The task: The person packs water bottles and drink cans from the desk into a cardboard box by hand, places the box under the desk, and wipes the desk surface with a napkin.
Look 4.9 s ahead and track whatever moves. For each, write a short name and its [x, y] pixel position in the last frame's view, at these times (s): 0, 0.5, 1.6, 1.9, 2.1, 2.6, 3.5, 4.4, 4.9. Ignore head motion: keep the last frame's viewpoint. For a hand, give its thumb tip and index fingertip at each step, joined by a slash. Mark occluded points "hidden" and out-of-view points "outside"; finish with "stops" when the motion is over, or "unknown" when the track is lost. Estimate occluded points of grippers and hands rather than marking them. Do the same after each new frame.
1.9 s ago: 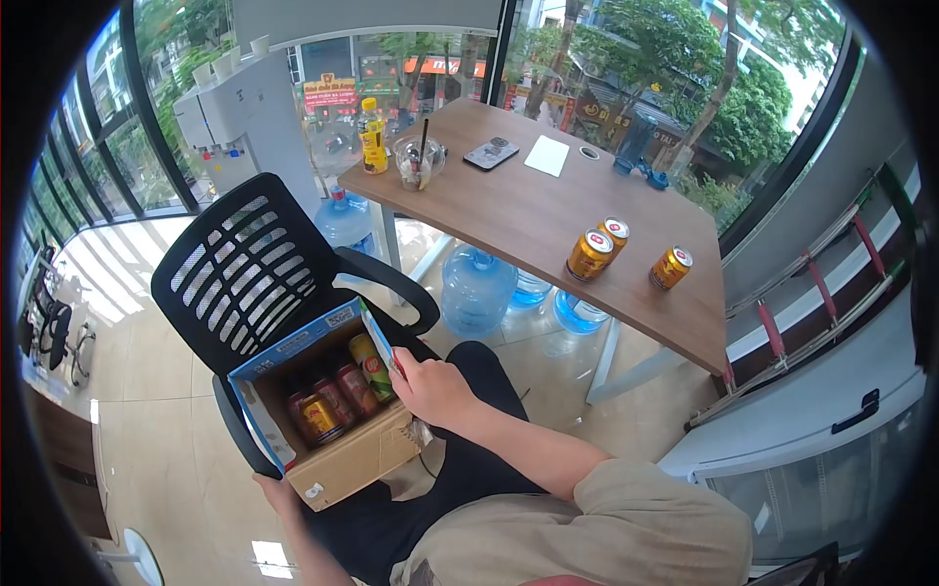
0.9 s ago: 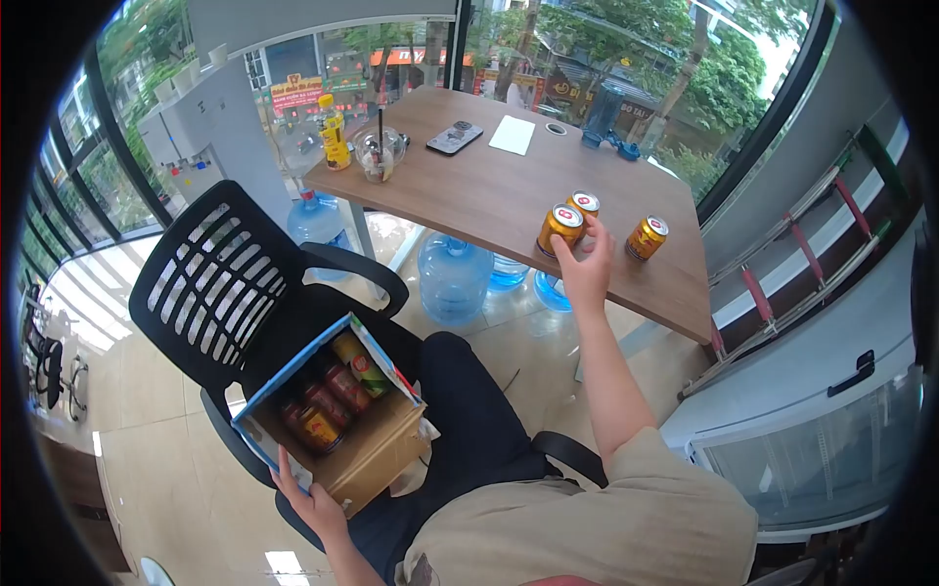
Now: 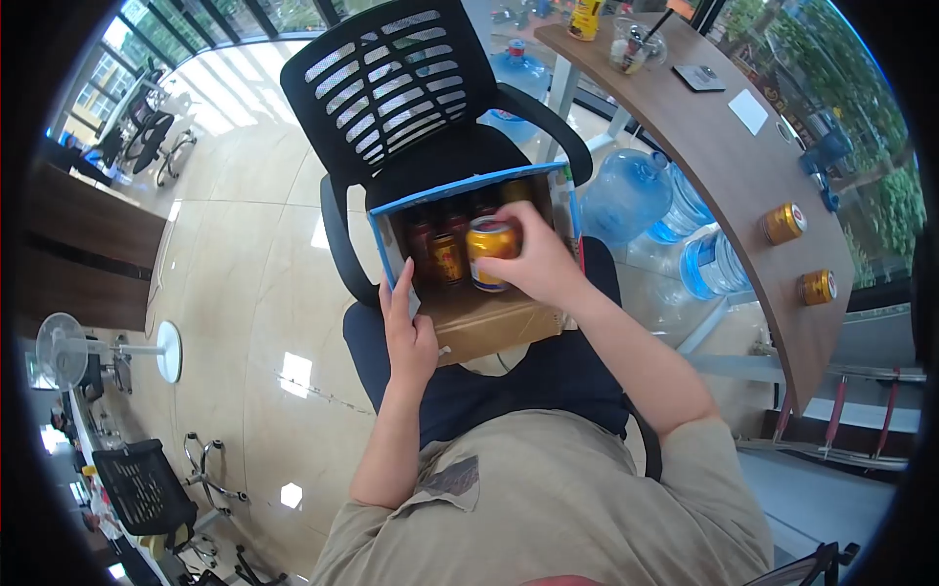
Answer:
blue and white cardboard box: [477, 264] [478, 255] [482, 252] [478, 257] [481, 260] [484, 263] [492, 250] [479, 246] [477, 239]
gold drink can: [782, 223] [782, 223] [781, 229] [575, 275] [449, 269] [436, 279] [433, 259] stops
gold drink can: [816, 287] [816, 287] [816, 287] [816, 287] [816, 287] [816, 287] [816, 287] [694, 266] [508, 232]
left hand: [415, 320]/[411, 263] [415, 312]/[395, 253] [416, 314]/[400, 258] [416, 317]/[402, 259] [418, 322]/[399, 265] [421, 330]/[405, 276] [421, 309]/[398, 263] [421, 289]/[399, 238] [421, 298]/[399, 239]
right hand: [486, 263]/[503, 218] [478, 268]/[492, 222] [780, 220]/[779, 214] [573, 274]/[562, 247] [436, 285]/[454, 240] [430, 309]/[457, 249] [834, 341]/[834, 341] [683, 276]/[717, 240] [511, 259]/[516, 209]

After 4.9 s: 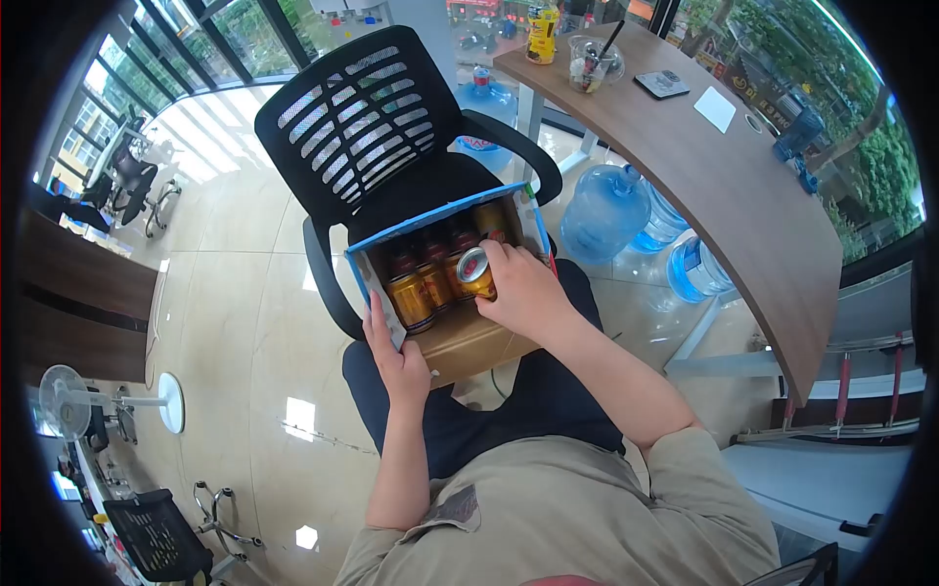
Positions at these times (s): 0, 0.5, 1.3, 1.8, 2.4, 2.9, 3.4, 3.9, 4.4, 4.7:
blue and white cardboard box: [450, 283] [457, 289] [456, 281] [461, 277] [488, 304] [491, 308] [507, 327] [574, 347] [627, 378] [646, 376]
gold drink can: [478, 274] [488, 277] [645, 332] stops
left hand: [404, 345]/[375, 291] [408, 356]/[383, 306] [400, 344]/[401, 297] [402, 341]/[378, 301] [423, 354]/[417, 344] [428, 365]/[419, 339] [436, 379]/[426, 350] [476, 384]/[469, 365] [543, 371]/[531, 373] [574, 356]/[558, 369]
right hand: [486, 298]/[484, 250] [492, 292]/[497, 253] [469, 407]/[465, 399] [543, 264]/[560, 238] [552, 290]/[566, 286] [556, 307]/[559, 304] [578, 320]/[582, 311] [639, 344]/[642, 347] [681, 360]/[685, 363] [697, 353]/[698, 356]

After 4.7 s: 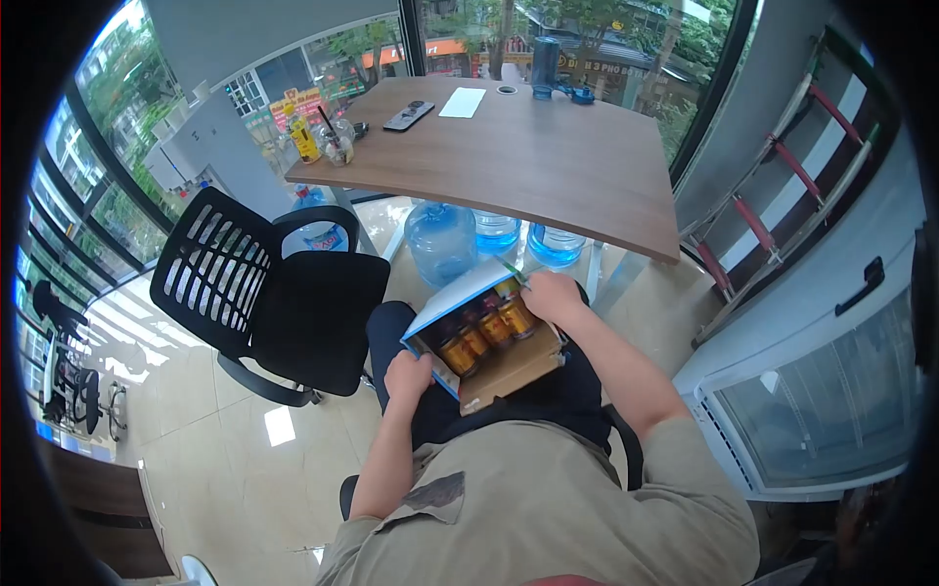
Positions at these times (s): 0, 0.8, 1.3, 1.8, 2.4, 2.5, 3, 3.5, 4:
blue and white cardboard box: [484, 334] [503, 282] [505, 280] [489, 290] [495, 277] [496, 275] [518, 264] stops
left hand: [424, 354]/[423, 372] [459, 278]/[448, 283] [482, 257]/[483, 246] [482, 273]/[483, 265] [485, 279]/[487, 275] [485, 281]/[487, 278] [487, 306]/[488, 302] [509, 351]/[512, 342] [509, 343]/[508, 337]
right hand: [525, 291]/[534, 293] [544, 262]/[552, 261] [545, 251]/[552, 247] [544, 246]/[550, 240] [540, 245]/[545, 236] [538, 249]/[542, 238] [536, 306]/[540, 302] [533, 326]/[530, 326] [533, 330]/[524, 330]

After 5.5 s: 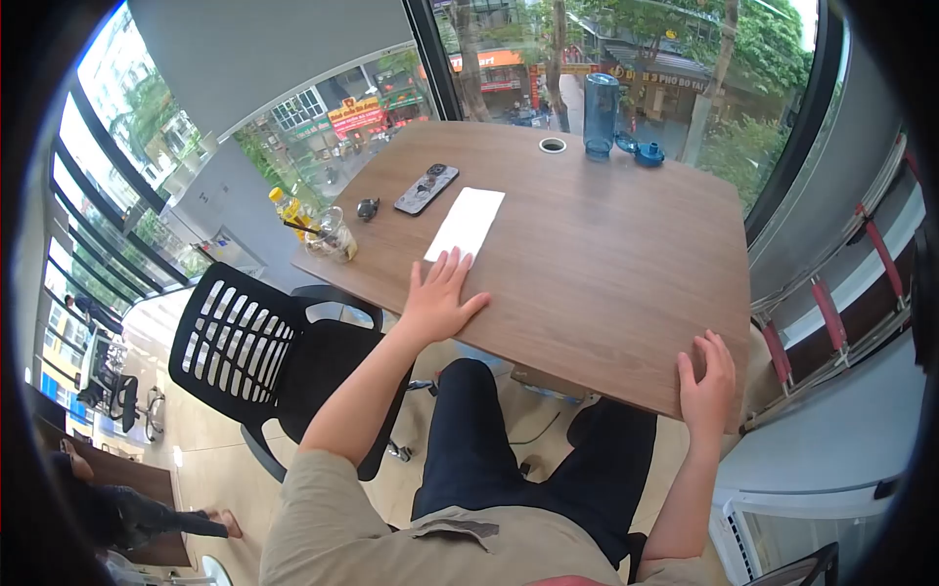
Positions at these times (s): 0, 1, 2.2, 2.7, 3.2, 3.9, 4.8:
white paper napkin: [464, 227] [489, 217] [620, 285] [650, 254] [684, 321] [689, 227] [693, 304]
left hand: [484, 295]/[466, 253] [533, 221]/[507, 192] [477, 246]/[478, 226] [469, 236]/[456, 209] stops
right hand: [685, 359]/[700, 342] [684, 357]/[697, 346] [667, 343]/[678, 320] [629, 259]/[653, 236] [675, 336]/[677, 300] [678, 223]/[683, 211] [676, 309]/[685, 271]

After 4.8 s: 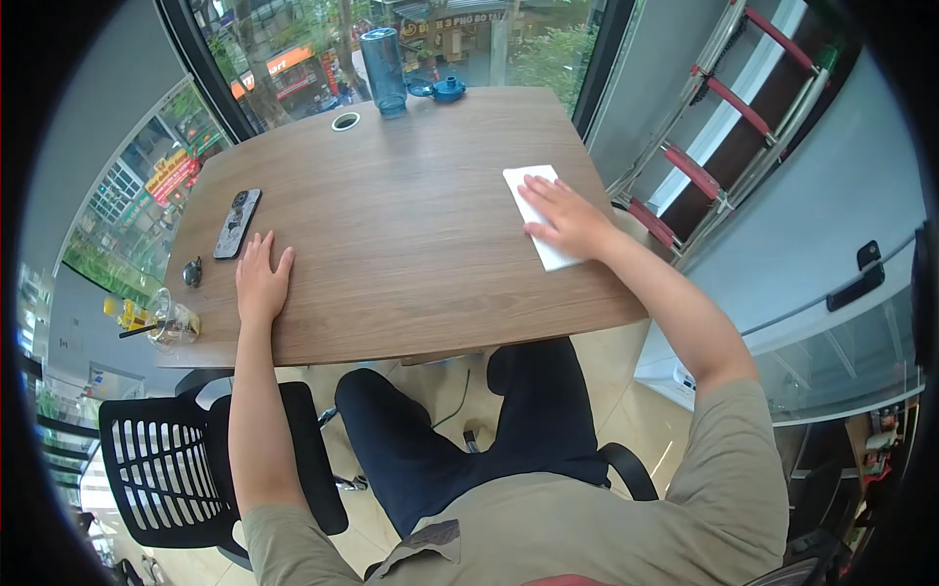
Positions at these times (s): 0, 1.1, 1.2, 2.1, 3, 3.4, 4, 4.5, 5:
white paper napkin: [544, 215] [529, 185] [526, 183] [538, 175] [300, 243] [398, 277] [511, 149] [520, 276] [325, 256]
left hand: [288, 251]/[268, 233] [285, 253]/[267, 236] [285, 253]/[268, 236] [553, 182]/[544, 146] [325, 242]/[296, 220] [422, 295]/[398, 245] [537, 158]/[511, 130] [525, 294]/[525, 240] [333, 271]/[320, 256]
right hand: [527, 228]/[522, 187] [507, 189]/[515, 158] [506, 178]/[514, 155] [571, 137]/[567, 140] [560, 140]/[557, 146] [551, 141]/[549, 147] [548, 141]/[548, 147] [581, 130]/[566, 136] [586, 126]/[559, 135]

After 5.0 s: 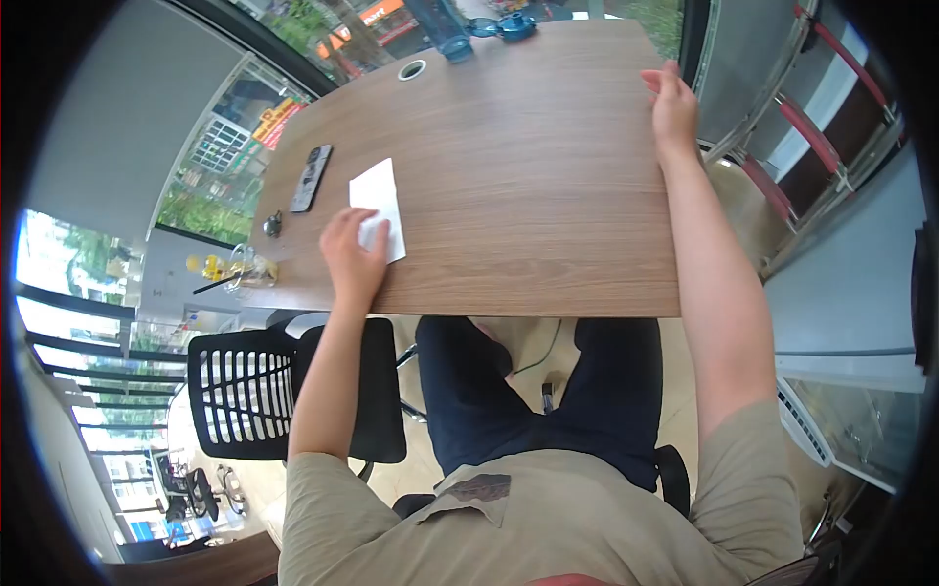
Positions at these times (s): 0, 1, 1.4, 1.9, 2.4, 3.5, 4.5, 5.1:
white paper napkin: [377, 211] [460, 199] [491, 151] [516, 113] [342, 143] [407, 117] [558, 197] [586, 215]
left hand: [385, 226]/[373, 211] [444, 213]/[454, 197] [474, 171]/[496, 162] [505, 148]/[510, 138] [376, 156]/[356, 151] [414, 172]/[402, 141] [517, 285]/[517, 229] [523, 273]/[532, 231]
right hand: [667, 61]/[639, 73] [664, 61]/[639, 76] [653, 61]/[629, 81] [653, 61]/[628, 83] [647, 60]/[626, 82] [648, 62]/[625, 85] [621, 88]/[613, 96] [651, 242]/[660, 203]

